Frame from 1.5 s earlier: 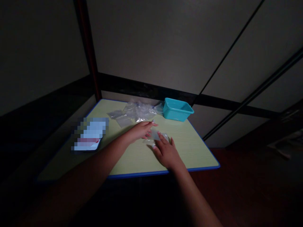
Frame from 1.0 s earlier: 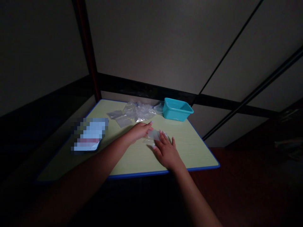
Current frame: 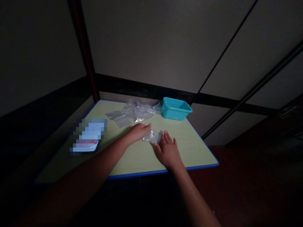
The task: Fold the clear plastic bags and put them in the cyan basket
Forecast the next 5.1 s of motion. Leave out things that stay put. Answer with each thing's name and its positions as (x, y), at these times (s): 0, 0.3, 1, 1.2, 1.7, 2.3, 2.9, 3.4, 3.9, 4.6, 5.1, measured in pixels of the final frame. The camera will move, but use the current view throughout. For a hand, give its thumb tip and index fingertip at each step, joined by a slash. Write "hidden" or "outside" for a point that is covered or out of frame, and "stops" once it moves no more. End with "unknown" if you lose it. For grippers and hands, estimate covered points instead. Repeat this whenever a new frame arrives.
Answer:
left hand: (153, 124)/(152, 132) (154, 126)/(151, 134) (154, 132)/(152, 126) (154, 139)/(158, 130) (154, 141)/(158, 133) unknown

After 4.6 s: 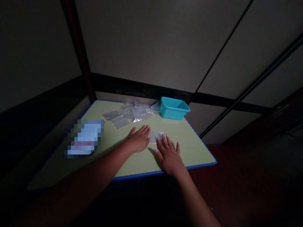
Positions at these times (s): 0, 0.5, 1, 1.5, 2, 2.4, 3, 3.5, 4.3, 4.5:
left hand: (150, 138)/(152, 129) (150, 138)/(152, 129) (151, 139)/(152, 129) (151, 139)/(152, 129) (152, 139)/(151, 129) (152, 139)/(151, 129) (152, 139)/(151, 128) (149, 135)/(150, 126) (161, 143)/(163, 133) (167, 149)/(167, 134)

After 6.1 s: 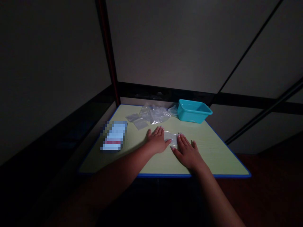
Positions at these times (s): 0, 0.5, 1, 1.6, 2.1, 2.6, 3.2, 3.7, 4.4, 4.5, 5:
left hand: (171, 139)/(164, 129) (181, 144)/(178, 133) (186, 149)/(182, 136) (182, 148)/(181, 137) (167, 139)/(165, 129) (169, 141)/(171, 130) (169, 138)/(169, 130) (167, 141)/(169, 132) (167, 141)/(165, 130) (166, 141)/(164, 130) (166, 139)/(164, 128)

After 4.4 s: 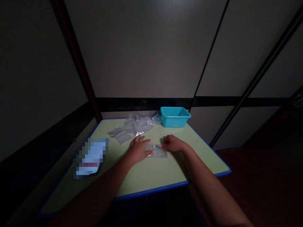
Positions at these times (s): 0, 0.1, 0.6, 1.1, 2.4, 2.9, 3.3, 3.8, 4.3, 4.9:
left hand: (152, 152)/(150, 140) (152, 152)/(149, 140) (152, 150)/(148, 138) (152, 150)/(147, 139) (149, 140)/(151, 136) (155, 145)/(155, 134) (155, 145)/(156, 136) (157, 146)/(156, 143) (157, 146)/(154, 149) (150, 134)/(154, 141)

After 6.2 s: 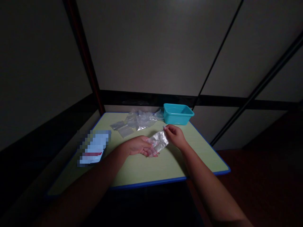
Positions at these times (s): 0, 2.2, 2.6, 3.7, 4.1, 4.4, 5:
clear plastic bag: (157, 143) (167, 133) (169, 132) (180, 120) (168, 123) (163, 120) (166, 125)
cyan plastic basket: (178, 115) (178, 115) (174, 114) (172, 127) (170, 126) (168, 127) (168, 129)
right hand: (164, 127)/(165, 133) (180, 120)/(176, 125) (185, 118)/(180, 123) (198, 112)/(193, 117) (170, 110)/(172, 112) (164, 106)/(165, 109) (173, 114)/(174, 116)

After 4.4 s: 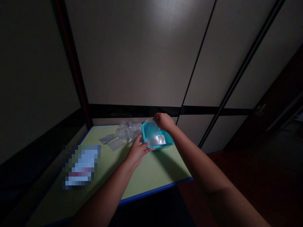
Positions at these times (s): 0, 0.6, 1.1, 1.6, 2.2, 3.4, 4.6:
clear plastic bag: (152, 131) (156, 135) (153, 132) (156, 138) stops
right hand: (153, 118)/(154, 121) (162, 125)/(162, 126) (157, 121)/(158, 122) (161, 128)/(164, 132) (159, 133)/(161, 134) (166, 137)/(165, 133) (160, 135)/(162, 136)

